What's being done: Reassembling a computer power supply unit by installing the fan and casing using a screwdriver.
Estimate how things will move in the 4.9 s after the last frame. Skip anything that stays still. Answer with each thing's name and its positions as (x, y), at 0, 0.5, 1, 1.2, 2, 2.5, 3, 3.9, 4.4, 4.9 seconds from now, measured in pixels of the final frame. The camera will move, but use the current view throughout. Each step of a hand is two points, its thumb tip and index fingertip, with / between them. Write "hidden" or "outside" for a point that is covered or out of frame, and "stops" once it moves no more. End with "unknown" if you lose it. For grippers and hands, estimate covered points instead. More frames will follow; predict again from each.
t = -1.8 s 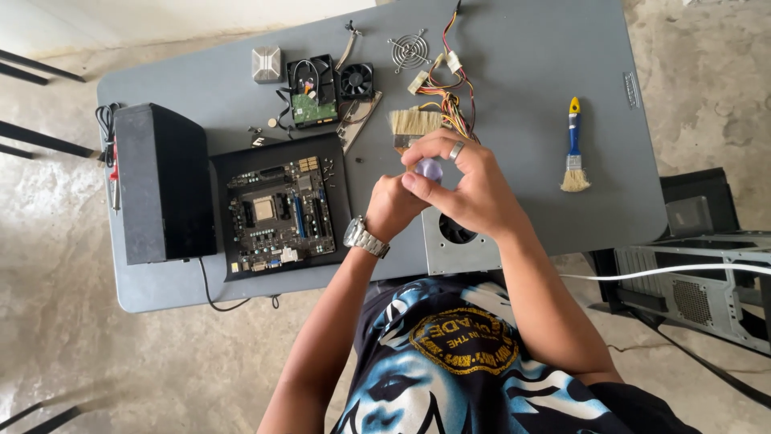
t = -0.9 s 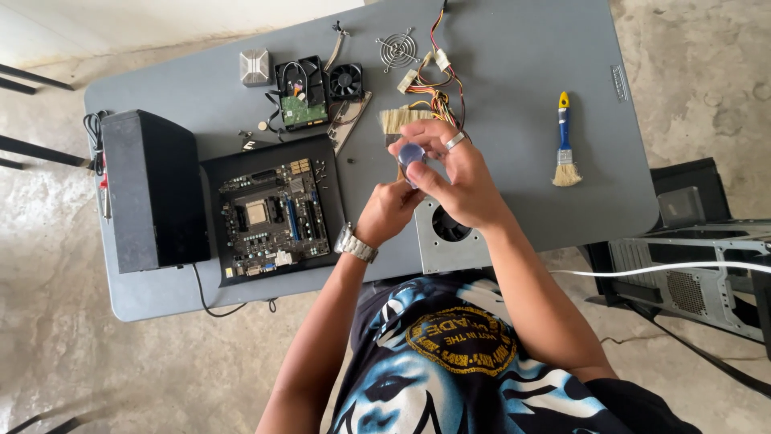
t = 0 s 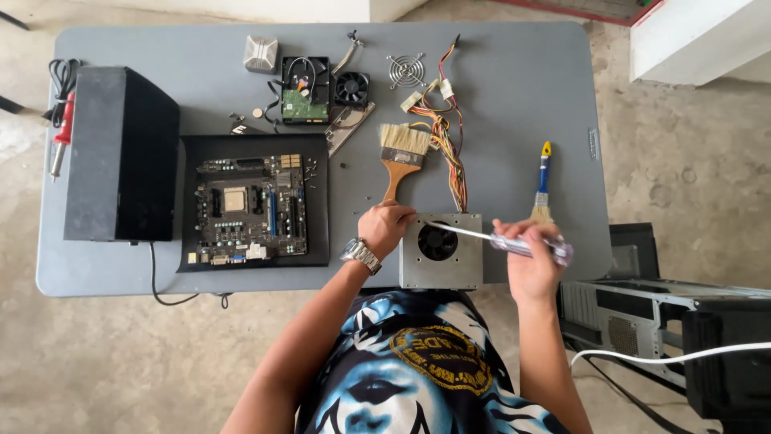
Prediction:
screwdriver with clear purple handle: (506, 242) (505, 275) (493, 280) (493, 280) (441, 289) (422, 283) (421, 284) (434, 253) (439, 257) (426, 259)
left hand: (413, 216)/(412, 213) (377, 205)/(375, 204) (357, 215)/(354, 210) (358, 214)/(354, 209) (419, 296)/(418, 294) (413, 290)/(392, 293) (421, 291)/(420, 281) (420, 259)/(410, 254) (418, 263)/(417, 262) (412, 264)/(406, 260)
right hand: (534, 231)/(531, 237) (522, 276)/(523, 282) (503, 284)/(505, 288) (508, 282)/(508, 287) (459, 329)/(435, 290) (469, 313)/(399, 280) (434, 309)/(437, 244) (469, 284)/(456, 215) (436, 247)/(431, 254) (426, 248)/(433, 254)

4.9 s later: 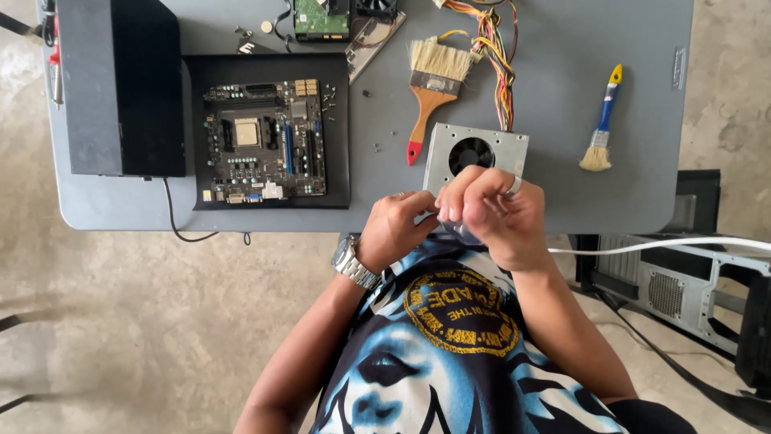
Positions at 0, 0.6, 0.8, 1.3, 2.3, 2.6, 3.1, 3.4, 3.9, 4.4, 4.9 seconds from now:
screwdriver with clear purple handle: (460, 223) (464, 219) (461, 201) (460, 206) (473, 211) (466, 217) (450, 215) (462, 217) (459, 217) (458, 209) (472, 216)
left hand: (439, 219)/(433, 215) (443, 215)/(434, 212) (448, 210)/(430, 201) (451, 211)/(436, 192) (451, 214)/(447, 205) (445, 214)/(450, 211) (441, 217)/(436, 210) (455, 213)/(437, 207) (446, 222)/(427, 212) (450, 217)/(431, 213) (449, 220)/(435, 215)
right hand: (462, 211)/(469, 217) (491, 279)/(456, 200) (437, 207)/(439, 194) (435, 216)/(445, 198) (438, 233)/(455, 199) (436, 238)/(455, 192) (433, 248)/(448, 199) (430, 235)/(443, 199) (429, 240)/(447, 188) (426, 241)/(447, 184) (430, 223)/(452, 171)

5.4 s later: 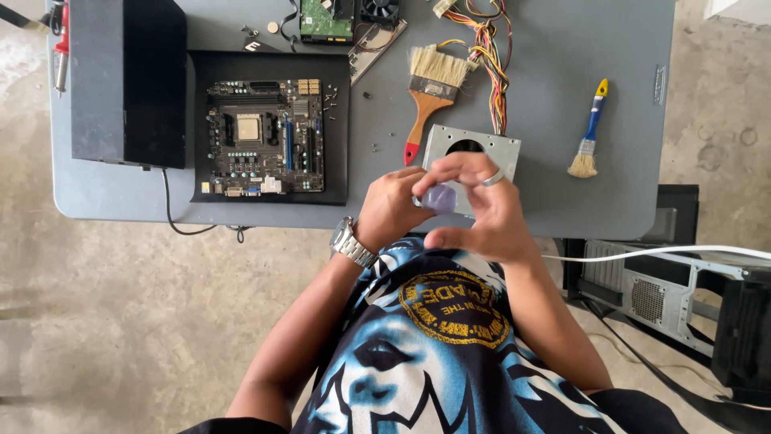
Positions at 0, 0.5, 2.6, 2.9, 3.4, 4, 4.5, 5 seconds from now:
screwdriver with clear purple handle: (437, 199) (444, 206) (746, 317) (740, 313) (611, 200) (538, 169) (538, 160) (538, 160)
left hand: (441, 207)/(427, 195) (444, 210)/(428, 202) (374, 156)/(375, 155) (373, 150)/(373, 148) (376, 143)/(374, 143) (386, 141)/(388, 142) (392, 134)/(386, 135) (355, 131)/(351, 127)
right hand: (416, 247)/(436, 163) (419, 247)/(433, 169) (764, 327)/(748, 326) (762, 328)/(750, 309) (592, 199)/(600, 190) (512, 195)/(531, 173) stops

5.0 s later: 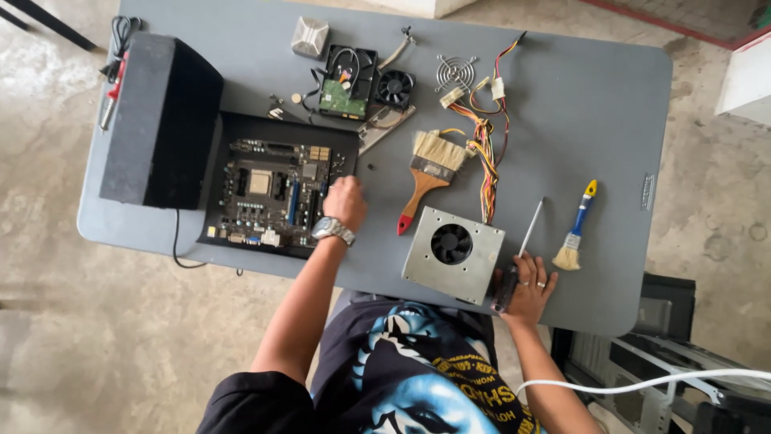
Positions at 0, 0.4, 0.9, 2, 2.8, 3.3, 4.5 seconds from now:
metal power supply cover with round hole: (453, 257) (453, 257) (453, 257) (452, 251) (458, 261) (491, 289) (598, 217)
left hand: (361, 190)/(356, 187) (335, 203)/(330, 203) (341, 214)/(339, 216) (430, 247)/(412, 232) (428, 264)/(416, 227) (412, 310)/(430, 252) (456, 295)/(466, 284)
right hand: (498, 274)/(518, 257) (501, 273)/(519, 258) (501, 270)/(521, 255) (493, 269)/(504, 253) (477, 281)/(509, 261) (590, 308)/(572, 315) (663, 243)/(644, 243)

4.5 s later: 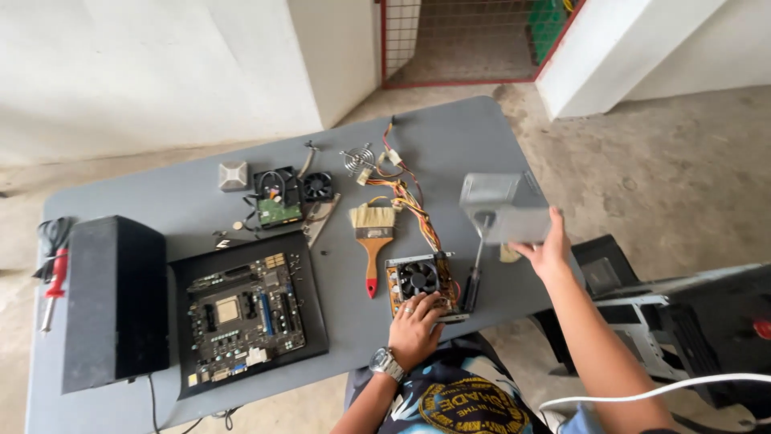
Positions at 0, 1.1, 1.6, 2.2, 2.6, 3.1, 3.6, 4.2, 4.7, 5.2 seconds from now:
metal power supply cover with round hole: (506, 211) (458, 162) stops
wide wooden paintbrush with red tip: (373, 242) (373, 242) (372, 243) (382, 240) (465, 260) (432, 269) (423, 252) (429, 280) (542, 269) (519, 275)
left hand: (442, 323)/(446, 309) (434, 310)/(433, 293) (381, 287)/(359, 274) (365, 296)/(358, 288) (423, 326)/(416, 287) (425, 301)/(388, 280) (425, 298)/(390, 280) (426, 299)/(393, 279) (415, 326)/(396, 311) (418, 336)/(402, 310)
right hand: (554, 208)/(547, 216) (481, 236)/(480, 230) (430, 294)/(427, 285) (437, 274)/(441, 226) (448, 274)/(485, 232) (432, 280)/(419, 242) (427, 270)/(412, 250) (429, 284)/(421, 274) (534, 266)/(539, 276) (514, 259)/(541, 259)

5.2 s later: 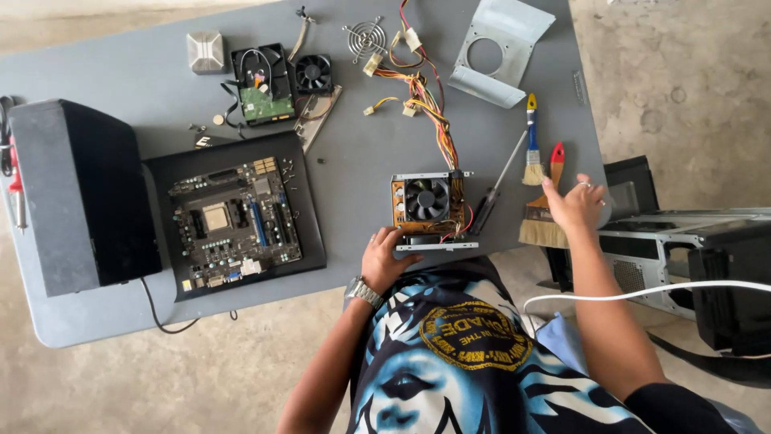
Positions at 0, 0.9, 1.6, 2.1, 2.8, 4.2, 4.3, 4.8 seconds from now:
screwdriver with clear purple handle: (495, 188) (496, 208) (376, 246) (417, 221) (340, 248) hidden hidden hidden
power supply unit with fan and cables: (430, 211) (423, 206) (428, 196) stops
wide wooden paintbrush with red tip: (548, 205) (494, 238) stops
left hand: (421, 256)/(406, 229) (408, 200)/(396, 218) (413, 187)/(400, 209) (413, 187)/(401, 208) (446, 186)/(437, 162) (447, 173)/(446, 165) stops
right hand: (542, 181)/(572, 183) (514, 183)/(535, 173) (505, 187)/(518, 172) (507, 170)/(525, 156) (452, 195)/(460, 181) (520, 119)/(497, 143) (500, 172)/(491, 196) (497, 171)/(510, 180)

